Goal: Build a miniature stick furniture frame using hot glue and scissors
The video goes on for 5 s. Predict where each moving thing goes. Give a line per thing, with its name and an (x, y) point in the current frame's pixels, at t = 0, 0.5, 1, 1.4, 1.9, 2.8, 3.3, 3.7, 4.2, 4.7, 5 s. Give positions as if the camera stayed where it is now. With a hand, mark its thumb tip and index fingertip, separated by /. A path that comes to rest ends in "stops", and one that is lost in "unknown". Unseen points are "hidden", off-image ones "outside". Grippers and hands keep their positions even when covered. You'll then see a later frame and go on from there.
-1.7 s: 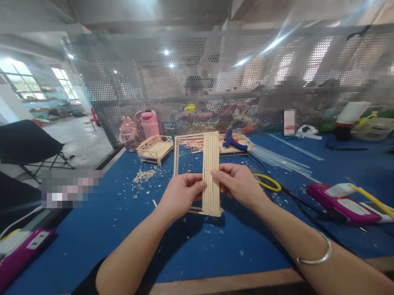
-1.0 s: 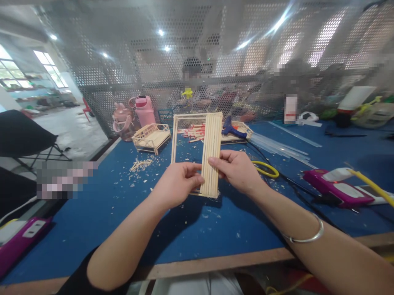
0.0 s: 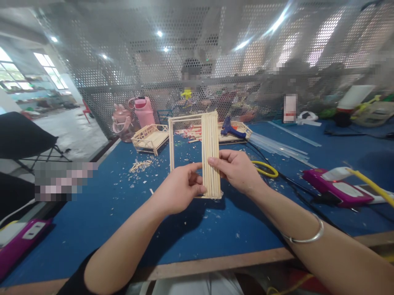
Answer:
partly slatted wooden stick frame: (195, 155) (189, 160) (180, 159) (179, 162) (191, 159) (199, 157) (196, 155) (178, 164) (179, 165) (181, 164) (196, 156)
left hand: (208, 189)/(219, 169) (203, 172)/(208, 161) (192, 158)/(199, 154) (186, 150)/(188, 151) (192, 159)/(195, 149) (205, 189)/(203, 156) (201, 174)/(201, 151) (185, 148)/(188, 150) (184, 149)/(190, 151) (186, 149)/(193, 149) (188, 158)/(193, 147)
right hand: (207, 159)/(209, 166) (200, 163)/(201, 170) (196, 172)/(208, 184) (194, 175)/(193, 184) (204, 160)/(210, 174) (211, 155)/(216, 167) (207, 156)/(209, 168) (194, 175)/(192, 184) (194, 178)/(195, 190) (194, 176)/(204, 191) (207, 154)/(214, 169)

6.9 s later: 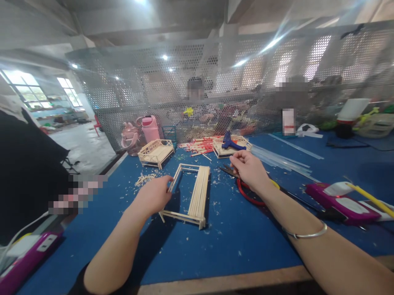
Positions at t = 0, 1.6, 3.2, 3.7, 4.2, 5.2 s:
partly slatted wooden stick frame: (188, 195) (193, 193) (197, 197) stops
long wooden stick: hidden hidden hidden (249, 144) (227, 163) (225, 165)
long wooden stick: hidden hidden hidden (249, 142) (227, 162) (225, 164)
left hand: (167, 192)/(172, 181) (160, 183)/(168, 179) unknown
right hand: (229, 158)/(233, 160) (189, 159)/(189, 156) unknown

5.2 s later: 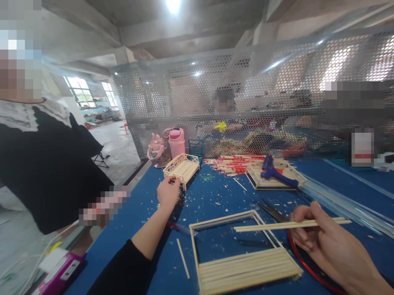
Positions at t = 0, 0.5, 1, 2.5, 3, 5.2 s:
long wooden stick: (292, 225) (299, 226) (298, 288) (255, 212) (263, 202) (239, 255)
long wooden stick: (292, 223) (299, 224) (297, 284) (255, 214) (263, 204) (255, 210)
red and clear plastic wrapper: (174, 227) (174, 227) (174, 227) (174, 227) (177, 206) (185, 204)
right hand: (308, 201)/(297, 224) (315, 200)/(306, 223) (315, 258)/(293, 279) (276, 225)/(284, 244) (280, 222)/(284, 232) (280, 257)/(281, 267)

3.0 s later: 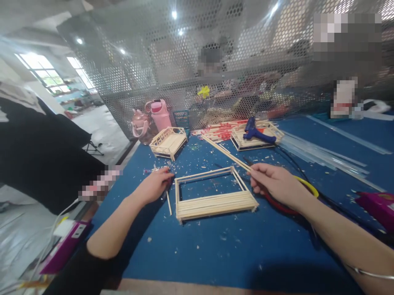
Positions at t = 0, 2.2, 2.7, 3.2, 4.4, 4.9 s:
long wooden stick: (234, 158) (214, 202) (215, 205) (213, 205) (197, 197) (206, 279)
red and clear plastic wrapper: (154, 171) (169, 173) stops
left hand: (167, 180)/(173, 180) (183, 195)/(176, 180) (180, 204)/(176, 184) (181, 202)/(177, 185) unknown
right hand: (244, 171)/(250, 179) (245, 197)/(246, 204) unknown

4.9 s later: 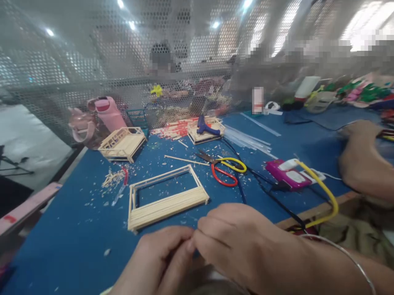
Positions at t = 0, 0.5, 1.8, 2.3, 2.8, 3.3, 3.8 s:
red and yellow handled scissors: (221, 166) (221, 168) (224, 218) (225, 217) (224, 216) (227, 225) (239, 167)
long wooden stick: (154, 264) hidden (186, 205) (187, 204) (190, 205) (198, 220) (207, 235)
left hand: (199, 243)/(206, 261) (187, 207)/(190, 221) (189, 203)/(194, 221) (190, 206)/(194, 227) (188, 213)/(195, 236) (196, 218)/(204, 242) (199, 240)/(215, 243)
right hand: (207, 252)/(201, 256) (222, 174)/(226, 167) (224, 236)/(194, 207) (237, 240)/(200, 202) (226, 230)/(211, 213) (228, 246)/(220, 245) (232, 168)/(240, 173)

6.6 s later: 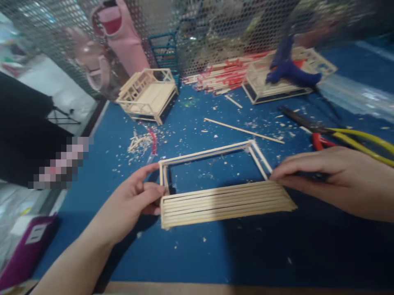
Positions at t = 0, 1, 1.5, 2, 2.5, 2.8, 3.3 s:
red and yellow handled scissors: (329, 137) (329, 137) (329, 137) (329, 137) (340, 137) outside hidden
long wooden stick: (219, 188) (210, 185) (227, 169) outside outside hidden hidden
left hand: (170, 184)/(162, 164) (170, 186)/(154, 161) unknown
right hand: (277, 178)/(272, 185) (279, 175)/(265, 176) (294, 156)/(291, 165) outside/(360, 189) (349, 143)/(346, 128) outside/(355, 200) unknown

